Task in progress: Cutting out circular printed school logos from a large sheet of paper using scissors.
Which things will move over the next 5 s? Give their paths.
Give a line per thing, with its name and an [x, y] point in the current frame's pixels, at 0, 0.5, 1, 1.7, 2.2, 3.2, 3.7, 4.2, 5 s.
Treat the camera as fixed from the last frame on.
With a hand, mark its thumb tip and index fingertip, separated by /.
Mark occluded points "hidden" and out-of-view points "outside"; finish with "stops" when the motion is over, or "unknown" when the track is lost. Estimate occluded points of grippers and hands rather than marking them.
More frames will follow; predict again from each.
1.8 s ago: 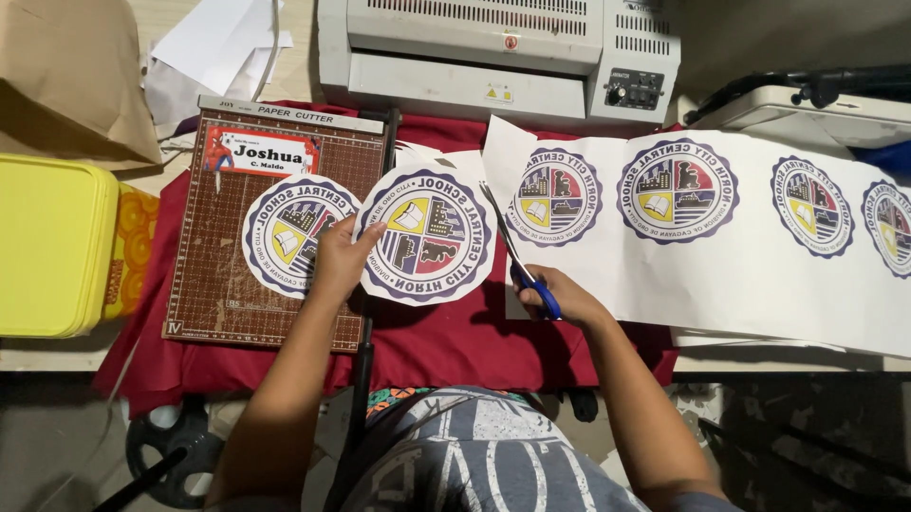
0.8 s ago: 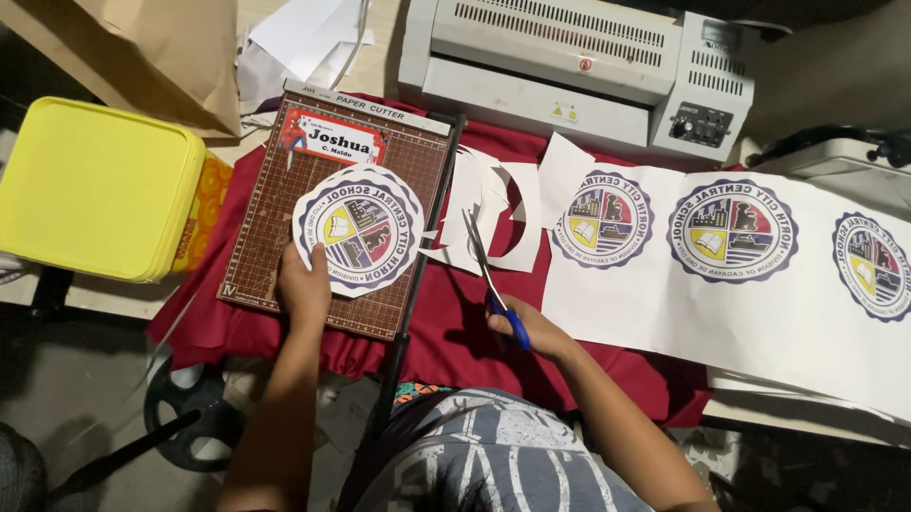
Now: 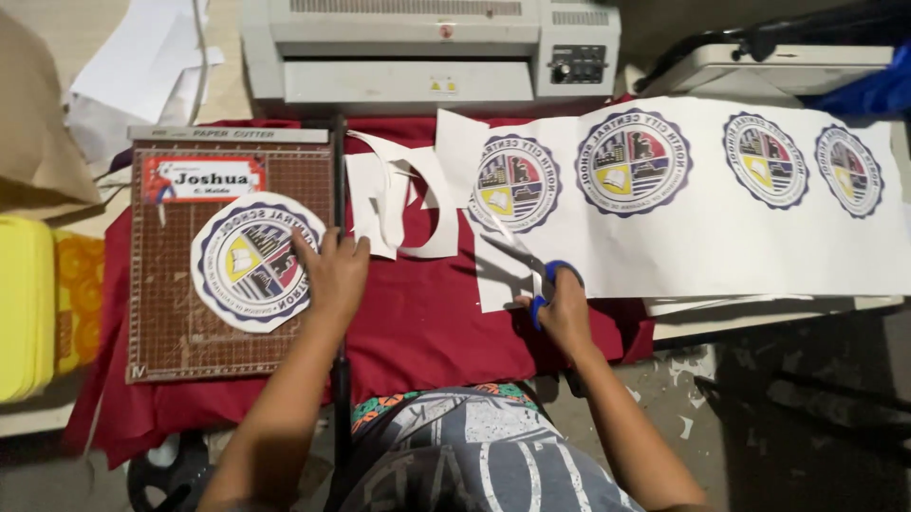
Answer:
blue-handled scissors: [539, 267] [593, 285] [668, 294] [807, 331] [665, 313] [536, 348] [532, 344] [524, 323] [518, 279]
long sheet of printed logos: [676, 199] [676, 199] [693, 209] [707, 220] [670, 209] [644, 204] [641, 204] [637, 202] [630, 199]
left hand: [359, 254]/[363, 237] [485, 257]/[481, 234] [527, 257]/[518, 223] [503, 228]/[473, 191] [465, 235]/[475, 229] [434, 234]/[439, 229] [432, 235]/[438, 232] [425, 230]/[431, 229] [416, 228]/[422, 224]
right hand: [516, 298]/[550, 272] [559, 302]/[595, 294] [621, 291]/[631, 289] [775, 316]/[755, 312] [636, 315]/[628, 309] [545, 370]/[526, 375] [538, 360]/[523, 369] [521, 332]/[511, 343] [515, 282]/[505, 308]

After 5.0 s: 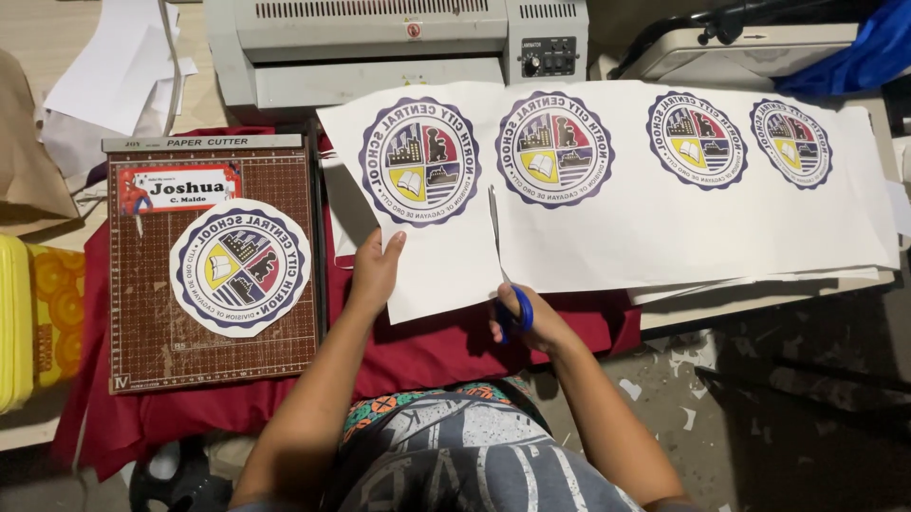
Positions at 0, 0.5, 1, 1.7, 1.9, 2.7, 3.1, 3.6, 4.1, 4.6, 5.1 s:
blue-handled scissors: [505, 282] [495, 261] [487, 241] [478, 230] [476, 231] [474, 204] [476, 229] [571, 186] [551, 177] [548, 234] [459, 260]
long sheet of printed logos: [615, 198] [608, 197] [603, 193] [594, 194] [592, 196] [638, 195] [655, 196] stops
rectangular paper piece with one logo: [420, 192] [412, 189] [404, 192] [393, 199] [393, 201] [396, 215] [310, 188] [436, 209] [427, 227] [363, 178] [366, 160]
left hand: [402, 234]/[408, 229] [392, 234]/[398, 228] [384, 240]/[391, 236] [374, 247]/[381, 241] [372, 252]/[380, 247] [373, 267]/[381, 257] [363, 249]/[351, 228] [271, 256]/[324, 229] [366, 255]/[371, 253] [313, 236]/[317, 228] [301, 214]/[306, 210]
right hand: [501, 285]/[494, 311] [493, 260]/[480, 280] [479, 244]/[470, 260] [467, 233]/[463, 251] [466, 232]/[459, 249] [472, 206]/[465, 228] [475, 244]/[457, 249] [537, 217]/[544, 203] [525, 213]/[534, 204] [539, 257]/[537, 253] [469, 295]/[453, 293]

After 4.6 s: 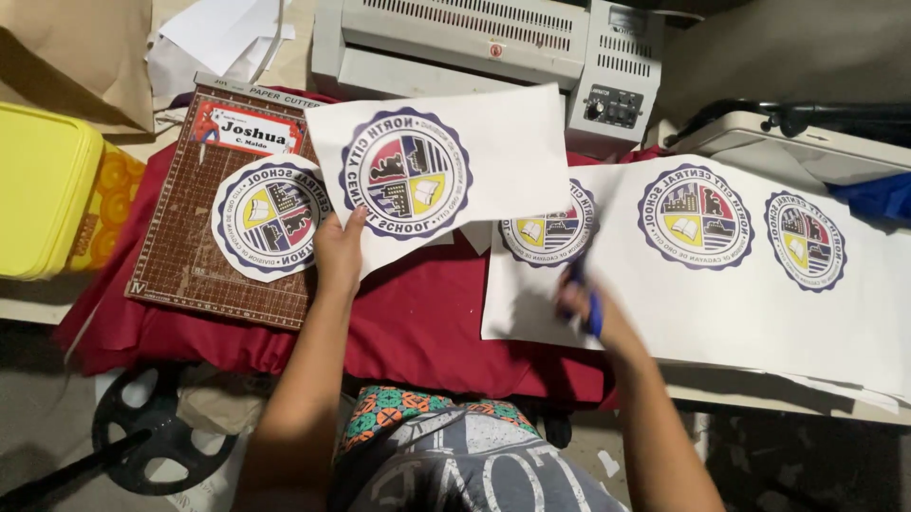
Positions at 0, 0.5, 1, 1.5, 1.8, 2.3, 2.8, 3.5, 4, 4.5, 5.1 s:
blue-handled scissors: [581, 270] [492, 269] [472, 255] [481, 246] [488, 242] [486, 238] [487, 227] [555, 184] [531, 201] [539, 202] [451, 244]
rectangular paper piece with one logo: [424, 171] [433, 155] [424, 151] [420, 176] [419, 192] [416, 199] [414, 177] [447, 208] [448, 188] [414, 158] [404, 131]
left hand: [364, 210]/[368, 204] [360, 186]/[365, 184] [351, 174]/[356, 173] [362, 194]/[368, 195] [364, 209]/[370, 207] [362, 214]/[368, 215] [406, 237]/[402, 217] [408, 241]/[402, 242] [408, 241]/[411, 216] [380, 193]/[385, 193] [372, 190]/[375, 185]
right hand: [567, 289]/[564, 286] [494, 303]/[476, 299] [461, 284]/[460, 293] [468, 265]/[467, 277] [482, 254]/[466, 270] [482, 241]/[469, 260] [451, 247]/[459, 242] [522, 211]/[538, 205] [494, 223]/[502, 220] [505, 223]/[512, 223] [447, 277]/[423, 270]

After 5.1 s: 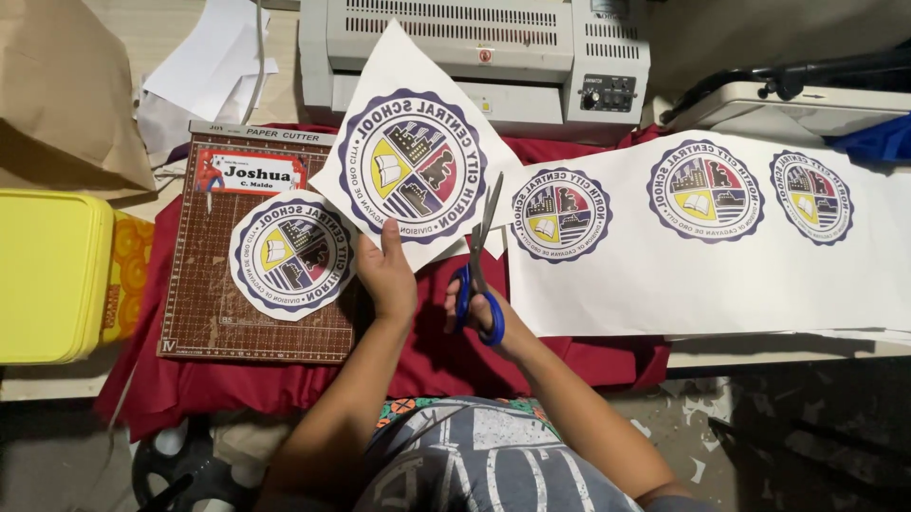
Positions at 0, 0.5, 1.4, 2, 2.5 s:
blue-handled scissors: [475, 263] [473, 269] [504, 265] [514, 263] [521, 264]
rectangular paper piece with one logo: [413, 159] [411, 159] [436, 180] [448, 195] [450, 210]
left hand: [390, 223]/[392, 216] [387, 224]/[393, 228] [398, 226]/[405, 229] [402, 233]/[409, 241] [398, 236]/[407, 240]
right hand: [479, 299]/[450, 291] [468, 296]/[457, 303] [499, 282]/[490, 293] [513, 284]/[503, 292] [524, 288]/[514, 294]

